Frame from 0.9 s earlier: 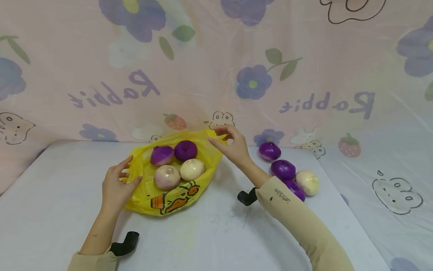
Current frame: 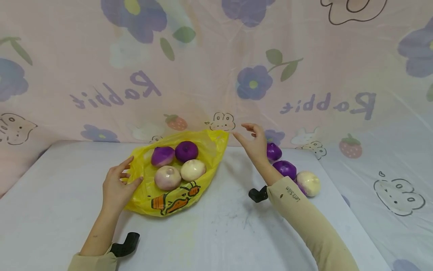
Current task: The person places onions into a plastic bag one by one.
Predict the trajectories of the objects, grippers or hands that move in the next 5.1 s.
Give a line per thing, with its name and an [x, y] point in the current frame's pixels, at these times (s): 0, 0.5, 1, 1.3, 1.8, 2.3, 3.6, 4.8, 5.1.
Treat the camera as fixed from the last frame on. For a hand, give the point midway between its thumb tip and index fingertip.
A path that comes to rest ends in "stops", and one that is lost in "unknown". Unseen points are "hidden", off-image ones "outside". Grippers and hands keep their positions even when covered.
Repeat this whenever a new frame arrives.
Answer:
small purple onion: [273, 152] [273, 152] [273, 152] [273, 152] [265, 149] [260, 150] [267, 128] [251, 120] [243, 120]
right hand: [240, 129] [253, 132] [262, 135] [266, 137] [268, 143] [266, 147] [272, 125] [255, 118] [247, 117]

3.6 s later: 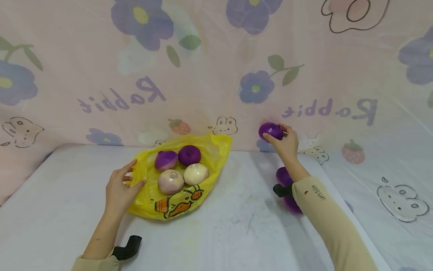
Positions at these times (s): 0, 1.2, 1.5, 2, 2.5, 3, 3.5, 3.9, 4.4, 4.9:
small purple onion: [271, 132] [254, 124] [247, 124] [227, 122] [206, 126] [186, 135] [167, 150] [153, 158] [152, 165] [154, 168]
right hand: [275, 129] [258, 122] [250, 121] [231, 119] [210, 123] [189, 134] [169, 146] [157, 154] [154, 161] [154, 165]

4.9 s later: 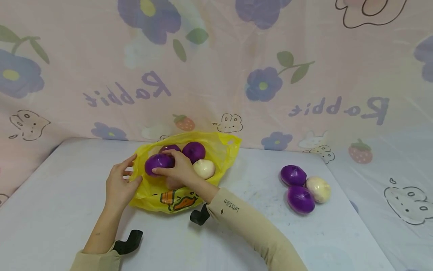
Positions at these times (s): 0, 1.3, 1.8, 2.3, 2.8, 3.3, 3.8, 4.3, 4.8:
right hand: [159, 161] [176, 156] [195, 149] [209, 143] [225, 141] [239, 140] [257, 143] [272, 146] [280, 151]

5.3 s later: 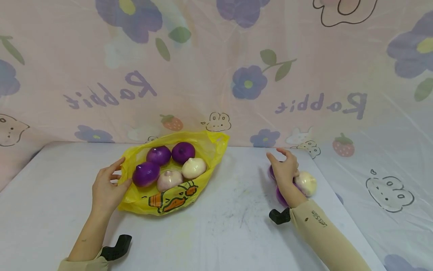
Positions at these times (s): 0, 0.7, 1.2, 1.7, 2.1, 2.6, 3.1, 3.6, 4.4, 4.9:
medium purple onion: [273, 172] [265, 166] [255, 164] [245, 153] [244, 146] [238, 131] [223, 126] [204, 129] [174, 151] [169, 154]
right hand: [275, 151] [267, 161] [257, 157] [249, 146] [247, 139] [241, 124] [226, 119] [206, 121] [172, 144] [167, 149]

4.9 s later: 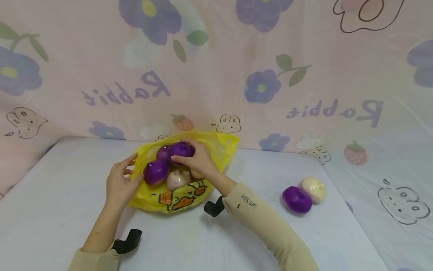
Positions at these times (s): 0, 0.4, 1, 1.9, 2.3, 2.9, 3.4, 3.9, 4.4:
medium purple onion: [181, 154] [180, 156] [181, 158] [182, 163] stops
right hand: [178, 149] [178, 152] [180, 155] [192, 149] [205, 145] [229, 144] [250, 149] [261, 154] [271, 161]

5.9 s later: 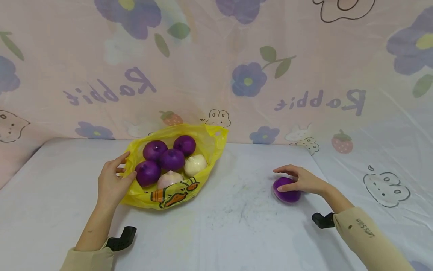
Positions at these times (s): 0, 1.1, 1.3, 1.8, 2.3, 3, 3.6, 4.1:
large purple onion: [287, 190] [272, 185] [266, 181] [253, 173] [236, 163] [211, 149] [198, 146] [184, 145]
right hand: [280, 180] [268, 181] [263, 178] [250, 169] [233, 160] [210, 146] [198, 142] [184, 138]

